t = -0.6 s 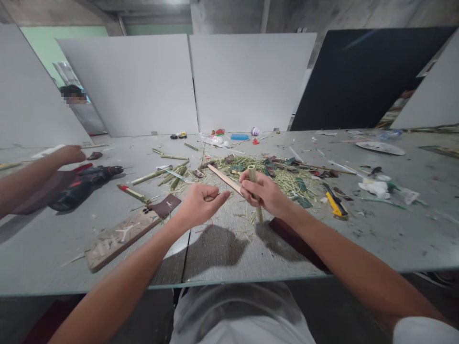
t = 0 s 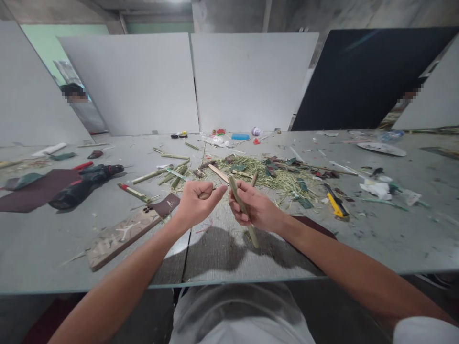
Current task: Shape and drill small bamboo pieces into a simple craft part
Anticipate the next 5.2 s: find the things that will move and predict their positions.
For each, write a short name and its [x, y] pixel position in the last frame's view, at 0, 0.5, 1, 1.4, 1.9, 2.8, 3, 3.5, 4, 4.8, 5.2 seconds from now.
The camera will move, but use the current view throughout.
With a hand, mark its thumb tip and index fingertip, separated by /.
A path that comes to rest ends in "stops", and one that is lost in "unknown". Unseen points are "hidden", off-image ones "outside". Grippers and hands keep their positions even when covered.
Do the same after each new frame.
green hollow bamboo tube: [243, 210] [246, 207] [252, 202] [255, 195] [268, 197] [268, 194] [266, 193] [262, 199] [262, 190] [255, 193] [259, 208]
thin dark metal bit: [217, 188] [220, 190] [227, 206] [230, 201] [229, 197] [229, 199] [229, 201] [230, 198] [229, 196] [229, 196] [232, 211]
left hand: [225, 188]/[197, 198] [229, 192]/[200, 200] [236, 209]/[208, 209] [236, 206]/[208, 207] [233, 200]/[206, 202] [231, 201]/[206, 207] [231, 201]/[205, 207] [232, 200]/[209, 209] [231, 197]/[206, 205] [230, 200]/[209, 207] [236, 213]/[210, 213]
right hand: [236, 189]/[234, 195] [237, 189]/[234, 192] [231, 202]/[240, 207] [237, 195]/[242, 203] [248, 190]/[248, 196] [246, 191]/[248, 198] [243, 193]/[245, 200] [243, 195]/[243, 199] [240, 192]/[243, 199] [239, 196]/[238, 196] [244, 210]/[248, 211]

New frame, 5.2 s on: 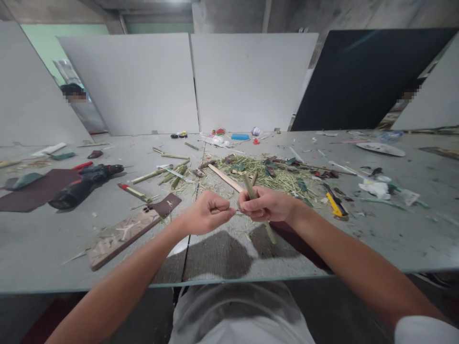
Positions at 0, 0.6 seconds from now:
thin dark metal bit: [232, 210] [228, 194]
left hand: [235, 212]/[210, 213] [230, 196]/[206, 204]
right hand: [244, 209]/[248, 210] [240, 193]/[243, 197]

